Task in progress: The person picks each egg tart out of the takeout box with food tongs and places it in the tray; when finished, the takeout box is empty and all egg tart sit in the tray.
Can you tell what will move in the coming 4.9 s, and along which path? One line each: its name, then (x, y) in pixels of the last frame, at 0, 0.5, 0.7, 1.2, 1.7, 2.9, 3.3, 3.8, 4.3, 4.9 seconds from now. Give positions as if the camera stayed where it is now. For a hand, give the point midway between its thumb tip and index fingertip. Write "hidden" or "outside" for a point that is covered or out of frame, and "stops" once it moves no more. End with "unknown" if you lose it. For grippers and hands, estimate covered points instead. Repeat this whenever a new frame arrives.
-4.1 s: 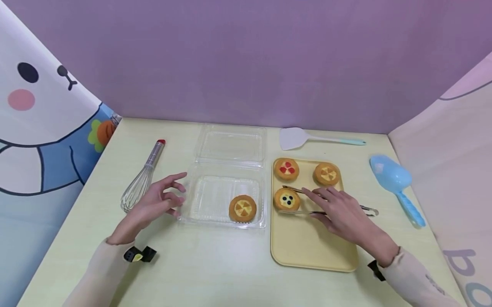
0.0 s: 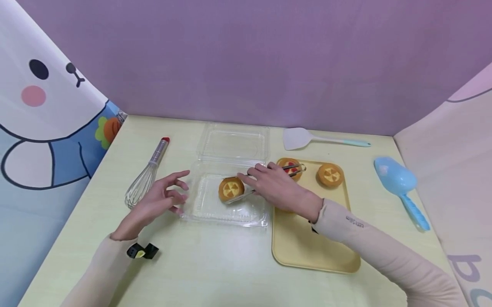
metal food tongs: (266, 180) (266, 182) (272, 184) (309, 189) (365, 204) (378, 221) (379, 221) (380, 218) (390, 216) (385, 220)
egg tart with yellow fruit pieces: (231, 189) (231, 192) (234, 192) (264, 184) (318, 192) (330, 205) stops
right hand: (244, 184) (244, 187) (249, 188) (285, 188) (338, 197) (351, 213) (353, 213) (360, 205) (378, 196) (374, 198)

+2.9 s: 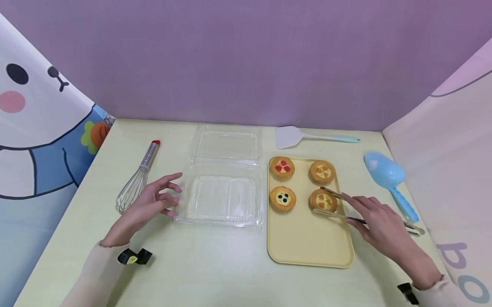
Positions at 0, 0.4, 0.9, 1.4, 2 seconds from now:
metal food tongs: (370, 216) (370, 215) (372, 212) (381, 210) (376, 214)
right hand: (344, 209) (345, 209) (352, 201) (369, 191) (366, 193)

